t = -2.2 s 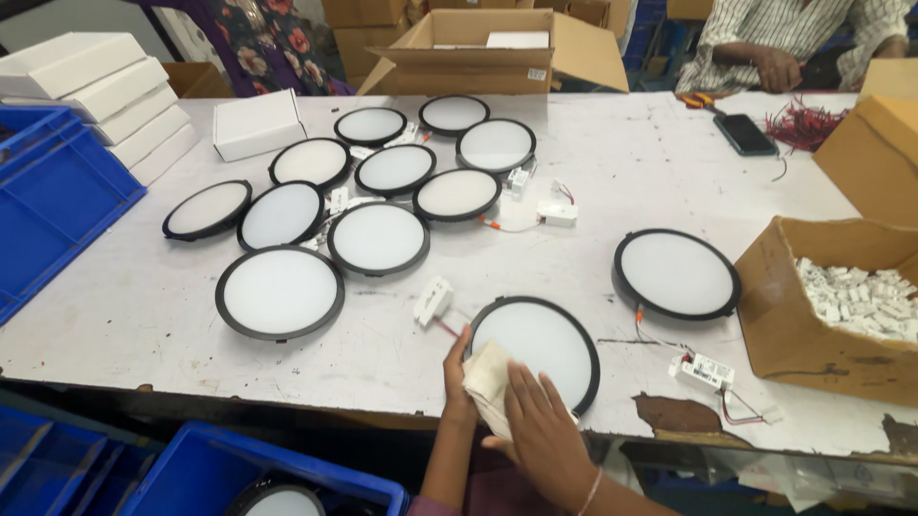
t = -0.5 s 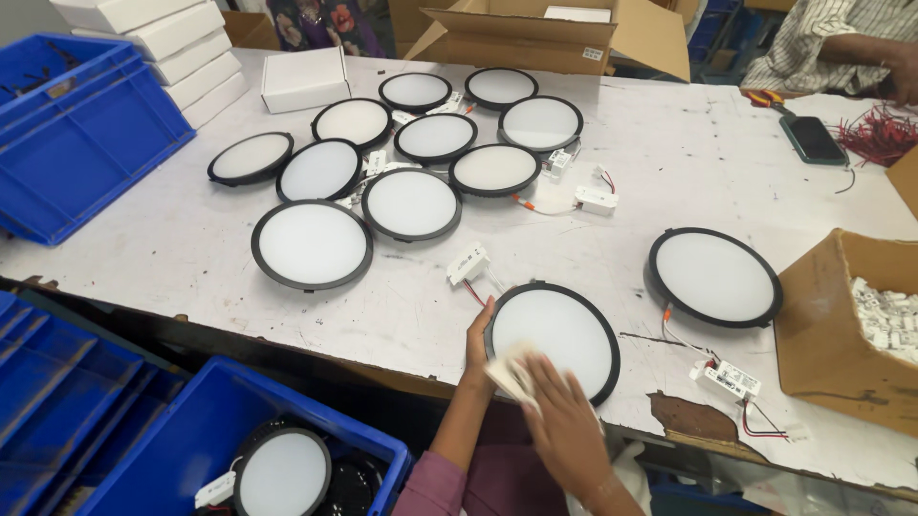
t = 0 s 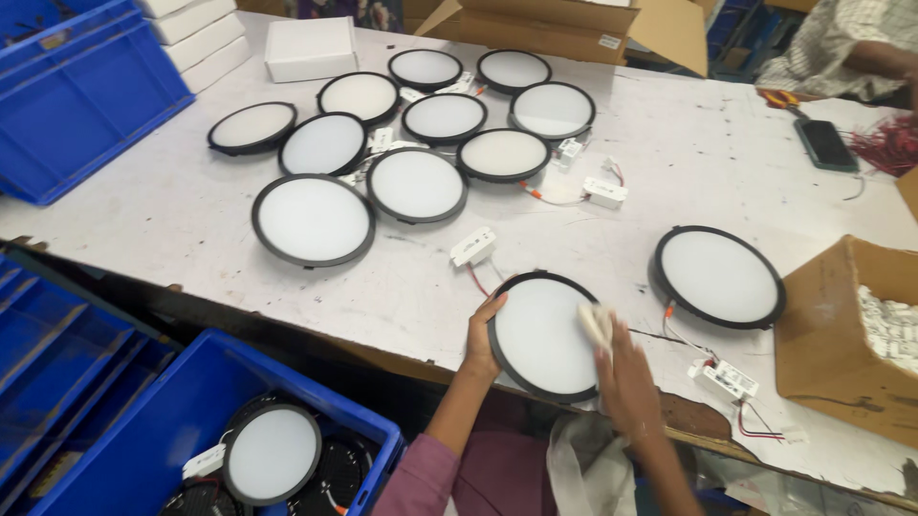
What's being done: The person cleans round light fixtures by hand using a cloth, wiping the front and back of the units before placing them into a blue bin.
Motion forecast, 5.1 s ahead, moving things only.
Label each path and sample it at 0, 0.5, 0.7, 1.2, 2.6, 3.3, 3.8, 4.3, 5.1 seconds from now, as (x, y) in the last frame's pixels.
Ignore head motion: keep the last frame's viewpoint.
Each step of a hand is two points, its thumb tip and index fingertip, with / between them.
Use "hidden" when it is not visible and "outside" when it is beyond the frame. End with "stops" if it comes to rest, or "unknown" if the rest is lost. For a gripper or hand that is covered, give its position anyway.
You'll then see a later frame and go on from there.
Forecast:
off-white cloth: (595, 327) (481, 294) (538, 269) (506, 345) (578, 438) (596, 330) (606, 272) (480, 325) (508, 300)
left hand: (503, 294)/(519, 280) (482, 289)/(511, 283) (500, 290)/(519, 282) (490, 285)/(522, 279) (498, 288)/(521, 276) (496, 285)/(523, 275) stops
right hand: (596, 346)/(610, 314) (494, 320)/(497, 285) (540, 292)/(551, 262) (519, 375)/(524, 337) (587, 409)/(579, 358) (575, 422)/(595, 435) (613, 268)/(607, 280) (486, 351)/(494, 318) (510, 320)/(517, 289)

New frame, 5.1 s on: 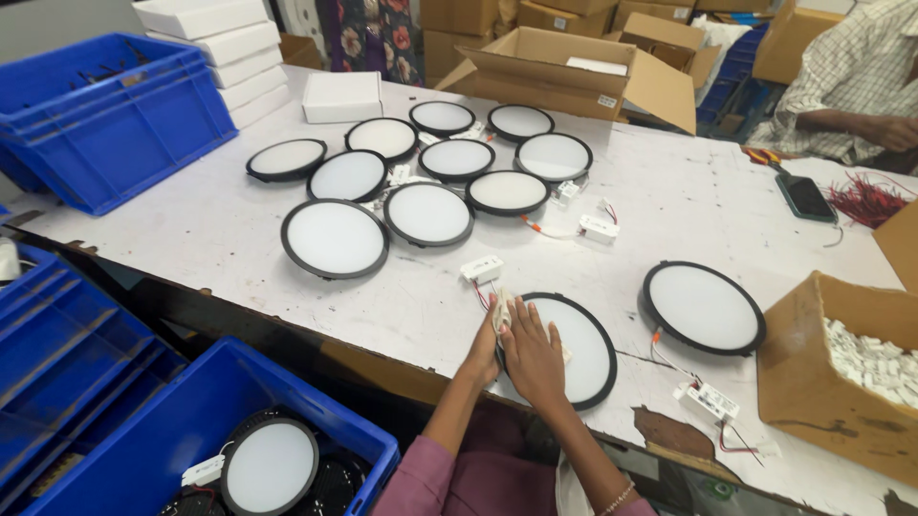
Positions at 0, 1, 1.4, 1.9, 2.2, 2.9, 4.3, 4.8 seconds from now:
round black-rimmed light fixture: (556, 351) (558, 348) (550, 347) (553, 347) (556, 349) (553, 351) (563, 344) (514, 351)
off-white cloth: (503, 315) (527, 292) (591, 341) (498, 345) (547, 378) (497, 301) (612, 360) (562, 394)
left hand: (491, 300)/(517, 302) (508, 313)/(516, 304) (507, 313)/(511, 304) (492, 313)/(504, 309) (499, 311)/(511, 307) (486, 308)/(515, 304) (509, 309)/(533, 304) (509, 289)/(538, 301)
right hand: (505, 332)/(512, 306) (529, 306)/(536, 283) (592, 359)/(604, 332) (497, 368)/(508, 335) (555, 396)/(563, 359) (504, 324)/(512, 292) (610, 358)/(639, 354) (590, 386)/(559, 376)

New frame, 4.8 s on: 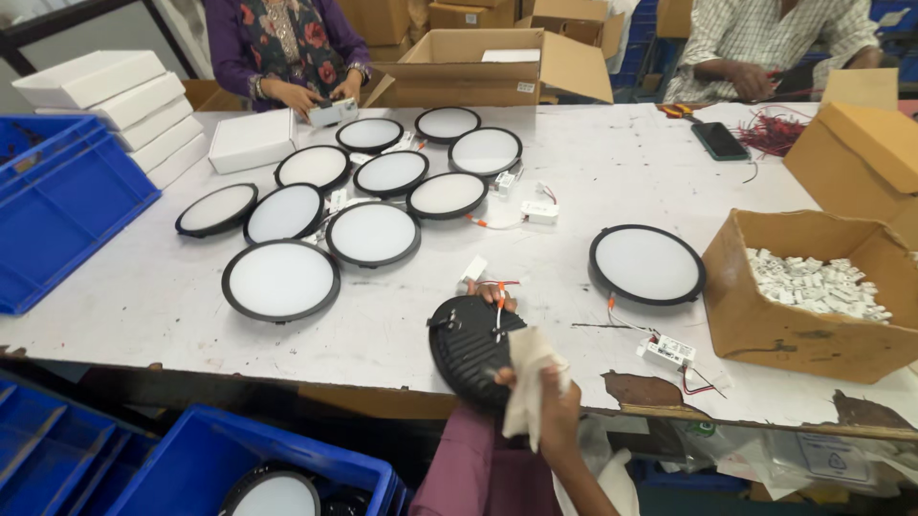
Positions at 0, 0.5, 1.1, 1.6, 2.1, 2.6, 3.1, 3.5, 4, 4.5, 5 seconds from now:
round black-rimmed light fixture: (479, 348) (470, 360) (477, 359) (475, 366) (489, 337) (468, 319) (463, 313) (455, 270) (459, 247) stops
round black-rimmed light fixture: (647, 264) (647, 264) (647, 264) (647, 264) (647, 264) (647, 264) (647, 264) (647, 264) (647, 264) (651, 261) (551, 285)
off-white cloth: (531, 378) (504, 334) (580, 381) (508, 352) (618, 328) (623, 326) (621, 323) (622, 330) (688, 267) (627, 255) (532, 290)
left hand: (462, 289)/(492, 294) (462, 297)/(491, 304) (466, 292)/(492, 303) (464, 286)/(488, 298) (457, 276)/(478, 289) (458, 245)/(455, 267) (518, 349)/(518, 307) (491, 315)/(500, 279) (500, 287)/(505, 250) (523, 313)/(525, 291) (469, 304)/(494, 300)
right hand: (554, 364)/(525, 362) (517, 349)/(511, 326) (586, 376)/(571, 365) (534, 362)/(532, 353) (633, 329)/(616, 331) (635, 327)/(618, 327) (632, 325)/(616, 330) (630, 331)/(619, 340) (667, 286)/(684, 271) (610, 272)/(627, 250) (544, 315)/(542, 286)

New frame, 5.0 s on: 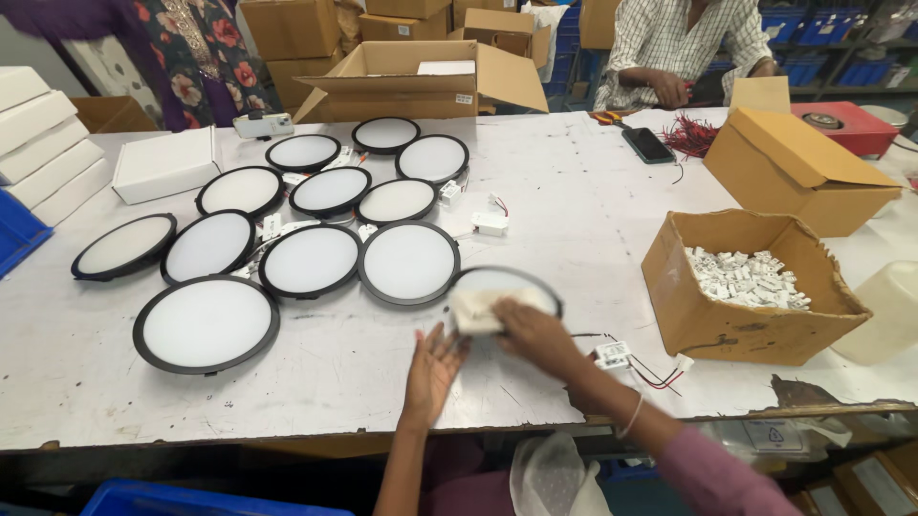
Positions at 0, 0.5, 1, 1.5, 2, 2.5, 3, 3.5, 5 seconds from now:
round black-rimmed light fixture: (503, 304) (480, 347) (485, 348) (486, 350) (490, 354) (488, 348) (494, 371) (484, 360) (484, 358)
off-white cloth: (485, 311) (580, 358) outside outside outside outside outside (807, 309) (423, 402)
translucent white plastic bottle: (882, 314) (882, 314) (882, 314) outside outside outside (907, 314) (911, 295) hidden
left hand: (420, 333)/(446, 324) (419, 342)/(441, 334) (428, 344)/(445, 334) (431, 345)/(447, 338) (432, 348)/(450, 340) (432, 341)/(448, 335) (429, 345)/(448, 339) (434, 350)/(444, 336) (415, 347)/(444, 327)
right hand: (500, 335)/(495, 306) (606, 364)/(598, 354) outside outside outside outside outside (786, 290)/(779, 280) (434, 393)/(432, 355)

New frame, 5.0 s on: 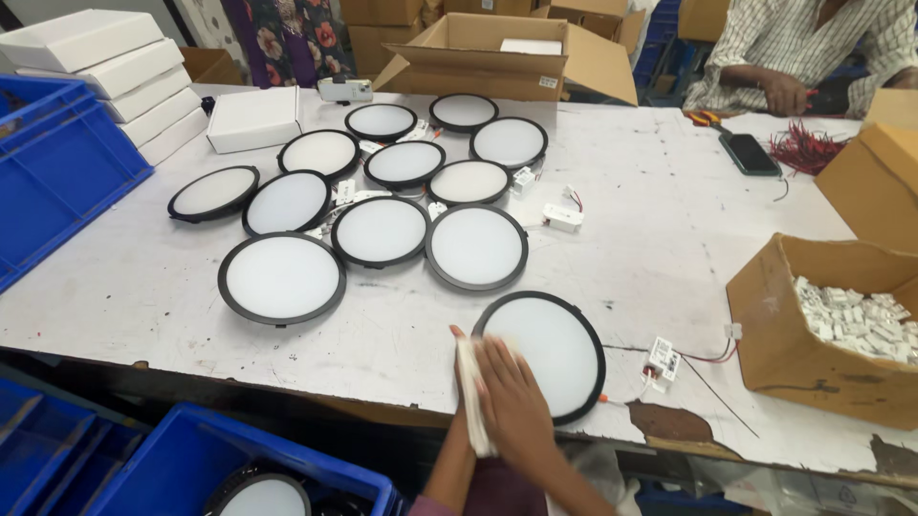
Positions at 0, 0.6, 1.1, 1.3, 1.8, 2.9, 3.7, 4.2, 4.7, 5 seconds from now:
round black-rimmed light fixture: (538, 357) (536, 354) (539, 353) (541, 344) (542, 343) (543, 339) (498, 364) (504, 360) (497, 362) (500, 373)
off-white cloth: (472, 390) (521, 399) (528, 405) (566, 364) (482, 319) (599, 336) (495, 321) (505, 326) (458, 333) (492, 409)
left hand: (469, 334)/(500, 318) (465, 330)/(499, 320) (484, 337)/(497, 322) (491, 339)/(498, 312) (459, 329)/(490, 316) (480, 326)/(489, 319) (483, 310)/(506, 308) (476, 294)/(488, 302) (472, 301)/(481, 306) (476, 292)/(483, 315)
right hand: (484, 383)/(487, 345) (522, 395)/(539, 354) (524, 402)/(530, 357) (565, 360)/(578, 323) (483, 328)/(485, 292) (609, 298)/(605, 305) (497, 344)/(518, 309) (510, 341)/(509, 319) (472, 352)/(466, 323) (511, 439)/(499, 405)

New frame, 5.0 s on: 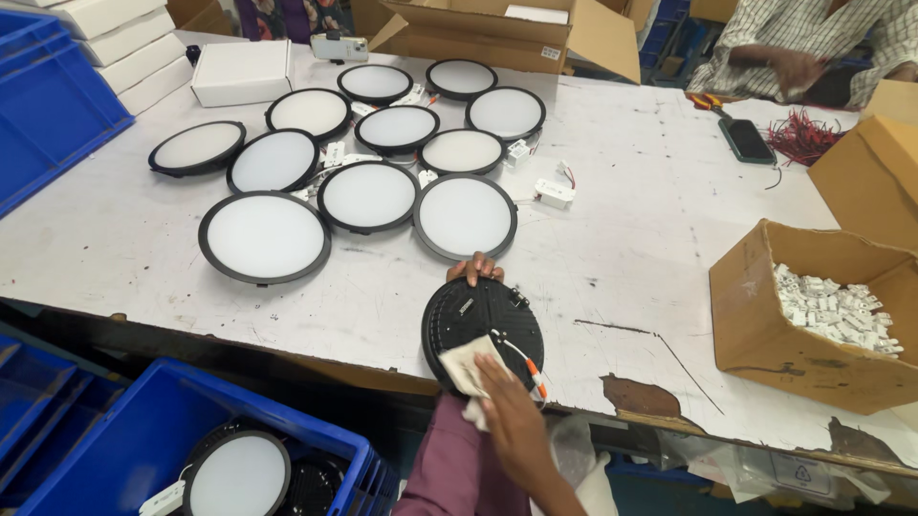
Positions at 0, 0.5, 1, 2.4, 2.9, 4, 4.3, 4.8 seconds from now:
round black-rimmed light fixture: (482, 338) (482, 337) (482, 334) (484, 335) (485, 334) (551, 224) (581, 358) (623, 94)
off-white cloth: (470, 371) (505, 317) (492, 298) (496, 301) (559, 391) (619, 290) (678, 415) (668, 192)
left hand: (462, 258)/(468, 281) (464, 259)/(473, 274) (461, 259)/(469, 272) (468, 261)/(472, 266) (467, 261)/(471, 278) (408, 305)/(409, 326) (408, 312)/(408, 331) (406, 312)/(407, 330)
right hand: (487, 400)/(478, 367) (528, 307)/(518, 310) (498, 311)/(497, 289) (522, 307)/(516, 294) (562, 393)/(563, 378) (615, 225)/(603, 232) (654, 341)/(645, 330) (693, 121)/(668, 115)

